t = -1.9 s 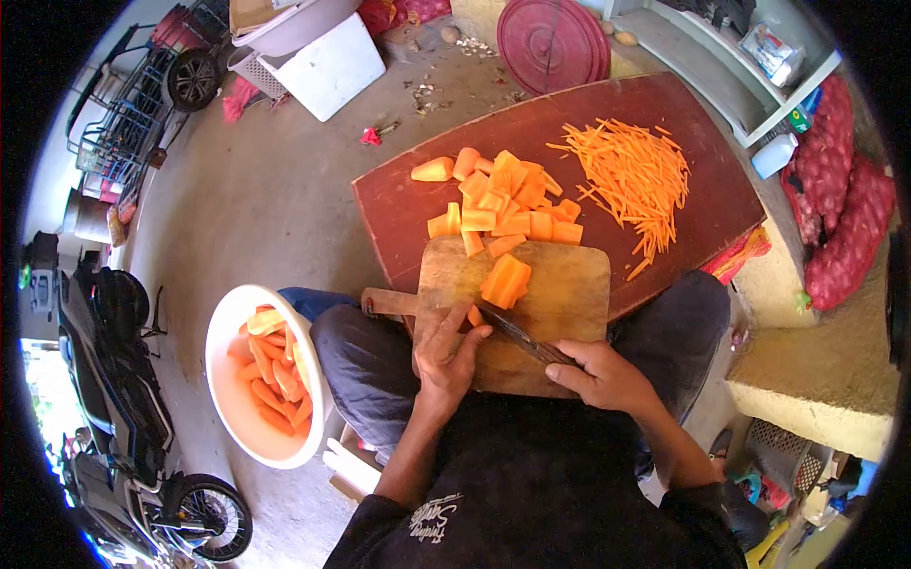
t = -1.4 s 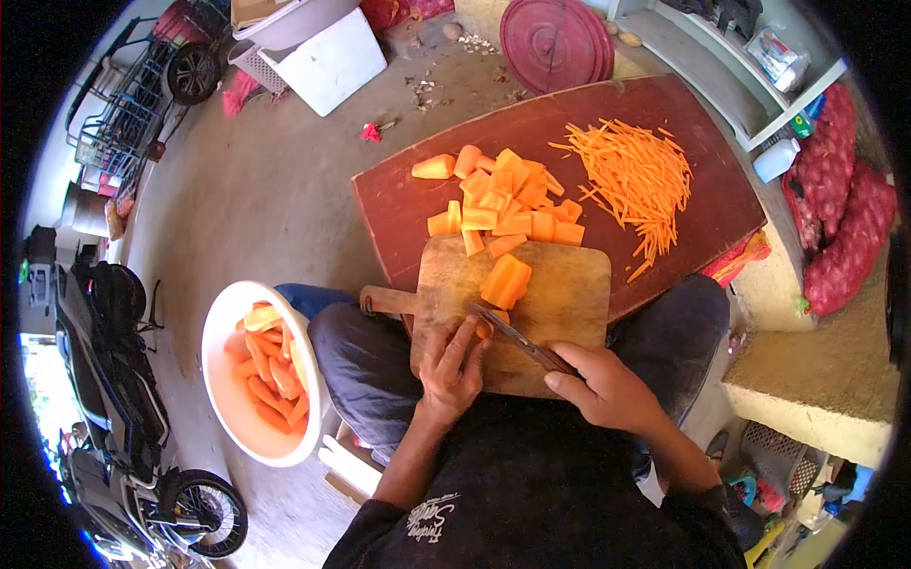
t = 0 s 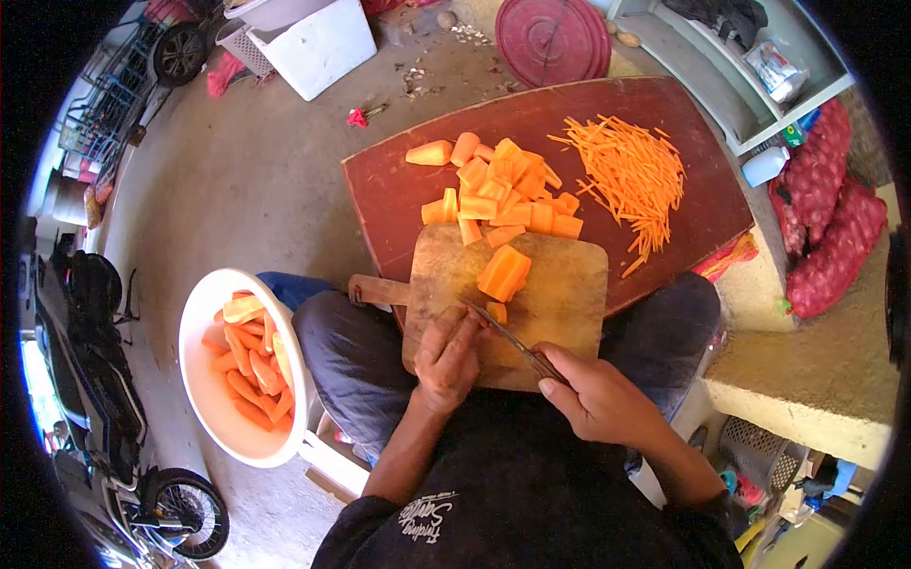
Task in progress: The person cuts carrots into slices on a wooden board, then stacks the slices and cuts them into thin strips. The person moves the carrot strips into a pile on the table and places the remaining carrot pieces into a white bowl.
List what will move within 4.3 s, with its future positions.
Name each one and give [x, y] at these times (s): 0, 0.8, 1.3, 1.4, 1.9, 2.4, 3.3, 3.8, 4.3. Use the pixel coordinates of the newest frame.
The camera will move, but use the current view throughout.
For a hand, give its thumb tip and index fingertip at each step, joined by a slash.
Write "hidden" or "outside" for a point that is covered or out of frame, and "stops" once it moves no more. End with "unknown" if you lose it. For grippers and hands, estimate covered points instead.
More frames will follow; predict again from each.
cleaver with wooden handle: [512, 340] [531, 328] [568, 196] [584, 211] [610, 187] [605, 195] [544, 249] [530, 279] [525, 284]
small carrot chunk: [474, 321] [479, 307] [491, 306] [493, 306] [504, 305] [504, 305] [481, 302] stops
bunch of broad carrot slices: [504, 273] [504, 273] [510, 271] [511, 267] [518, 218] [519, 203] stops
left hand: [481, 327]/[476, 312] [487, 320]/[473, 294] [523, 301]/[512, 254] [522, 291]/[513, 248] [515, 244]/[527, 208] [529, 244]/[530, 190] [484, 315]/[491, 293] [478, 301]/[476, 297] [471, 304]/[476, 295]
right hand: [544, 386]/[540, 351] [562, 361]/[555, 344] [597, 218]/[578, 216] [606, 230]/[587, 228] [633, 224]/[618, 216] [621, 228]/[614, 225] [581, 294]/[568, 260] [574, 318]/[565, 296] [564, 299]/[560, 277]

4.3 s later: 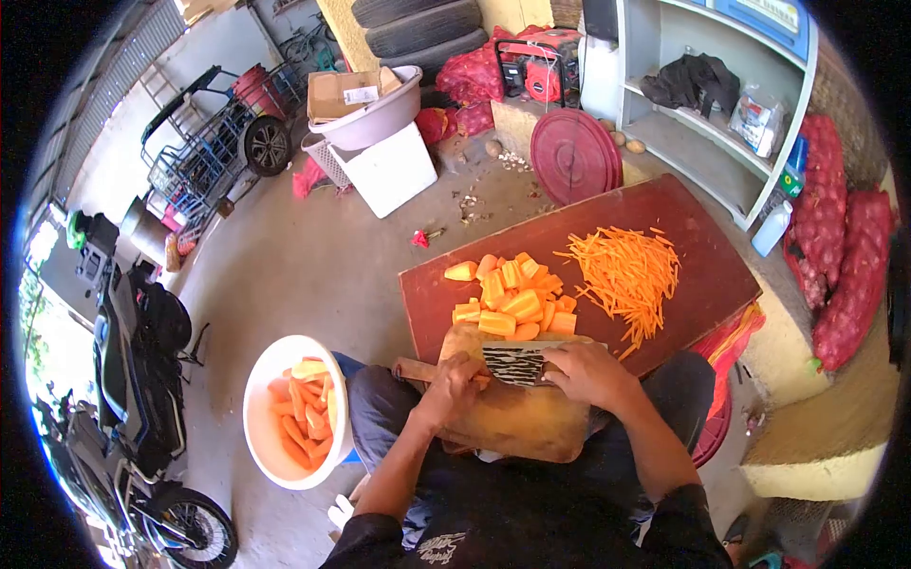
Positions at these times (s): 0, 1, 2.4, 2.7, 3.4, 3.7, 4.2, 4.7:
cleaver with wooden handle: [518, 366] [532, 364] [529, 377] [523, 393] [504, 395] [507, 401] [493, 385] [491, 387]
small stack of carrot slices: hidden hidden [474, 400] [486, 389] stops
left hand: [479, 381]/[482, 374] [459, 324]/[451, 298] [471, 413]/[467, 390] [489, 415]/[486, 399] [499, 409]/[488, 383] [496, 409]/[490, 391] [489, 408]/[493, 389] [483, 415]/[497, 393]
right hand: [547, 376]/[546, 360] outside [557, 418]/[550, 380] [537, 428]/[542, 394] [520, 427]/[526, 396] [525, 443]/[529, 411] [513, 426]/[515, 398] [507, 424]/[509, 398]

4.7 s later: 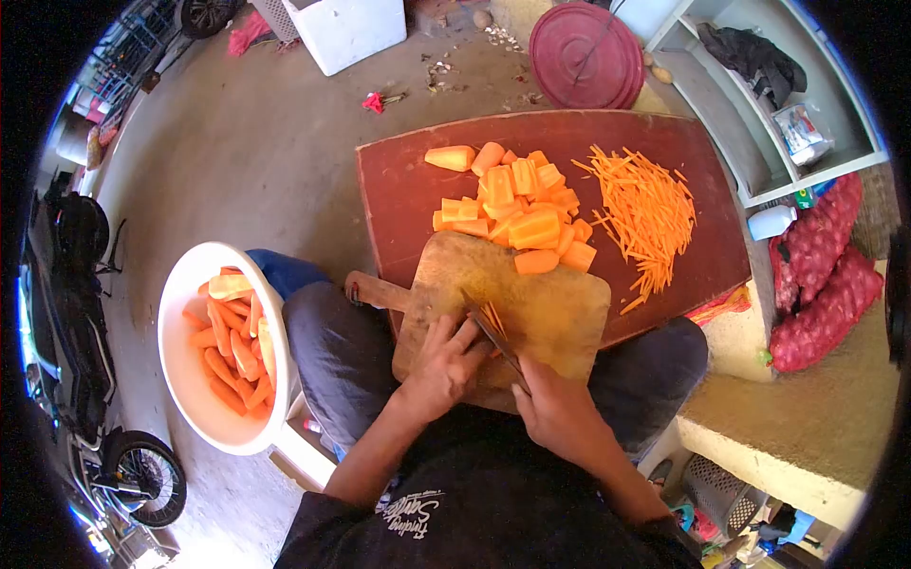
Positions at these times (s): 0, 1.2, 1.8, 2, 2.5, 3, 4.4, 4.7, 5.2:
cleaver with wooden handle: [497, 339] [514, 365] [494, 341] [499, 351] [490, 344] [499, 364] [550, 357] [520, 369] [667, 267]
small stack of carrot slices: [488, 327] [489, 328] [488, 327] [490, 330] [489, 328] [488, 330] [491, 340] [482, 340] [649, 229]
left hand: [473, 364]/[495, 339] [478, 372]/[494, 344] [477, 372]/[489, 344] [477, 373]/[490, 346] [476, 371]/[485, 348] [476, 376]/[482, 352] [475, 358]/[481, 338] [466, 358]/[487, 331] [622, 242]/[652, 219]
right hand: [517, 391]/[521, 357] [527, 405]/[530, 376] [517, 389]/[520, 360] [514, 391]/[517, 362] [512, 389]/[513, 360] [519, 406]/[520, 377] [575, 375]/[565, 378] [547, 380]/[530, 376] [686, 284]/[673, 272]

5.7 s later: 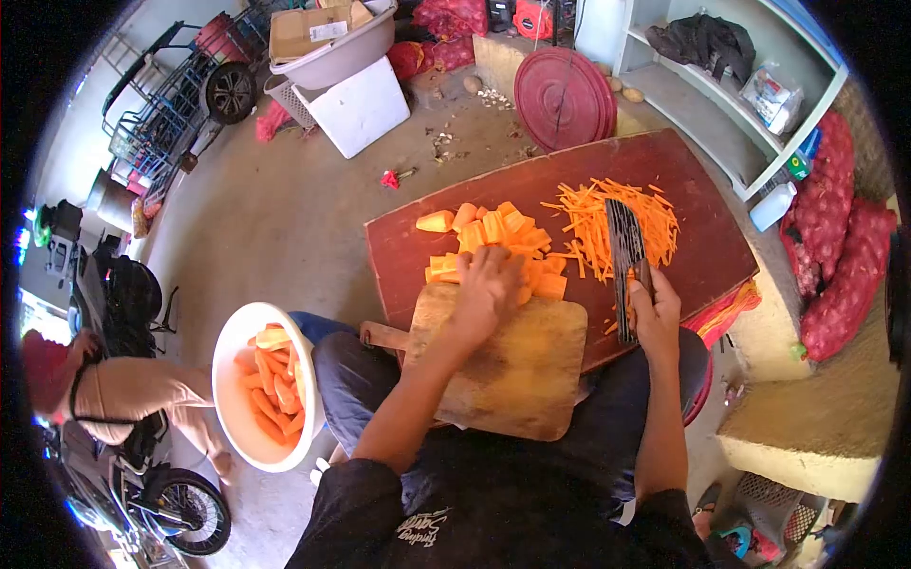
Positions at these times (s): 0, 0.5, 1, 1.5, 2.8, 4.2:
cleaver with wooden handle: [628, 263] [615, 266] [567, 344] [587, 341] [538, 364] [499, 389]
left hand: [517, 286]/[523, 258] [509, 288]/[498, 250] [462, 359]/[444, 338] [418, 345]/[391, 320] [461, 383]/[465, 356] [488, 395]/[486, 375]
right hand: [636, 280]/[630, 269] [624, 292]/[622, 277] [589, 366]/[578, 357] [618, 345]/[603, 350] [567, 367]/[555, 371] [520, 442]/[526, 402]

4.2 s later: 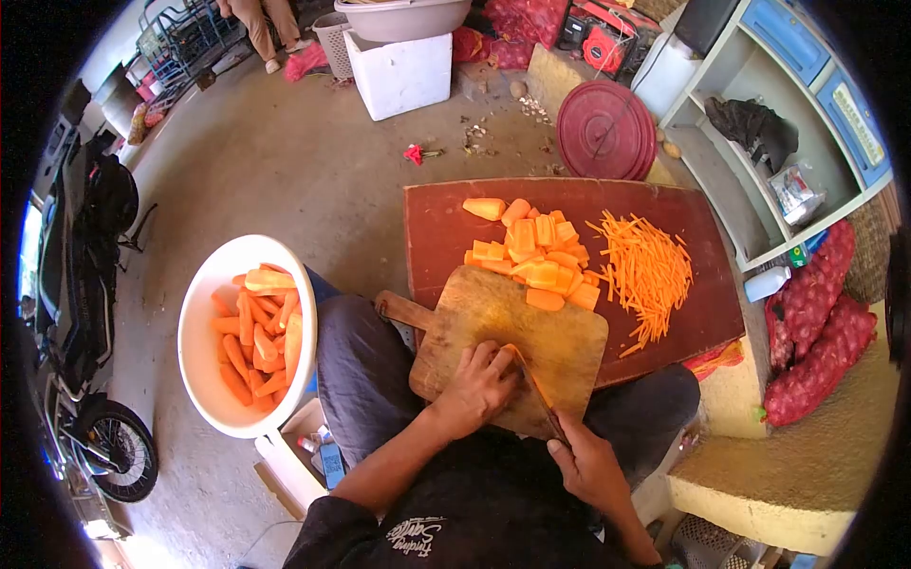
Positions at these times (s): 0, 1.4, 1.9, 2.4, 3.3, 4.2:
cleaver with wooden handle: [537, 388] [532, 379] [531, 375] [524, 370] [518, 370] [498, 346]
left hand: [511, 394]/[515, 373] [501, 391]/[517, 372] [500, 390]/[515, 372] stops
right hand: [551, 444]/[560, 406] [539, 411]/[542, 386] [538, 411]/[540, 382] [537, 409]/[537, 385] [530, 408]/[529, 383] [516, 388]/[516, 370]

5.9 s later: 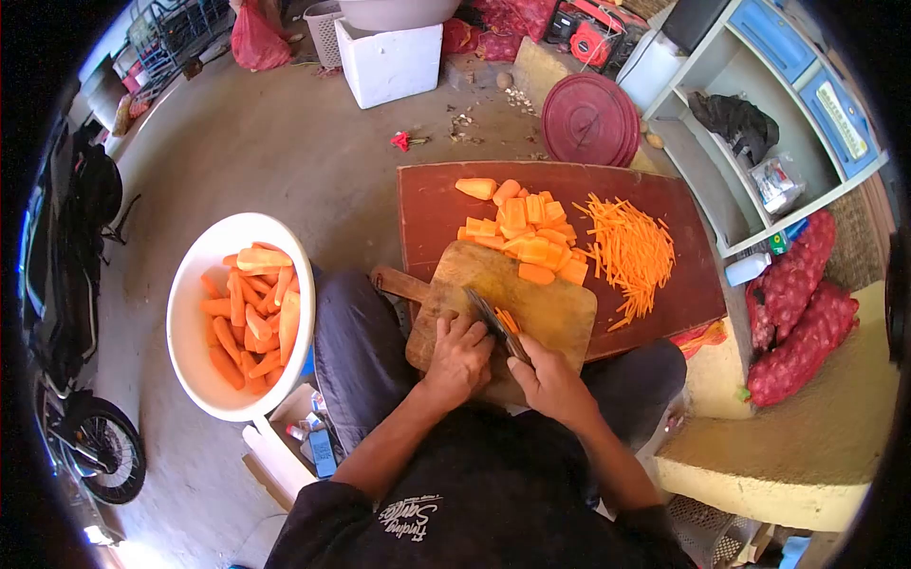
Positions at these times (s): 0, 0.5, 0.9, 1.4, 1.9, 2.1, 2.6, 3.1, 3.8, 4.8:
cleaver with wooden handle: [497, 324] [563, 338] [529, 354] [638, 285] [635, 270] [638, 284] [627, 273] [647, 283] [647, 281] [634, 274]
stack of carrot slices: [505, 323] [506, 322] [494, 320] [622, 241] [641, 264] [631, 271] hidden hidden hidden hidden
left hand: [483, 363]/[489, 344] [485, 342]/[493, 318] [480, 339]/[503, 314] [599, 262]/[627, 245] [634, 252]/[634, 222] [617, 275]/[630, 242] [619, 260]/[627, 241] [529, 340]/[542, 337] [588, 287]/[618, 268] [539, 264]/[560, 243]
right hand: [514, 360]/[514, 340] [585, 349]/[576, 358] [548, 357]/[532, 361] [654, 285]/[640, 288] [627, 308]/[637, 286] [625, 315]/[630, 288] [626, 310]/[639, 285] [643, 303]/[650, 286] [643, 302]/[651, 285] [631, 309]/[638, 292]

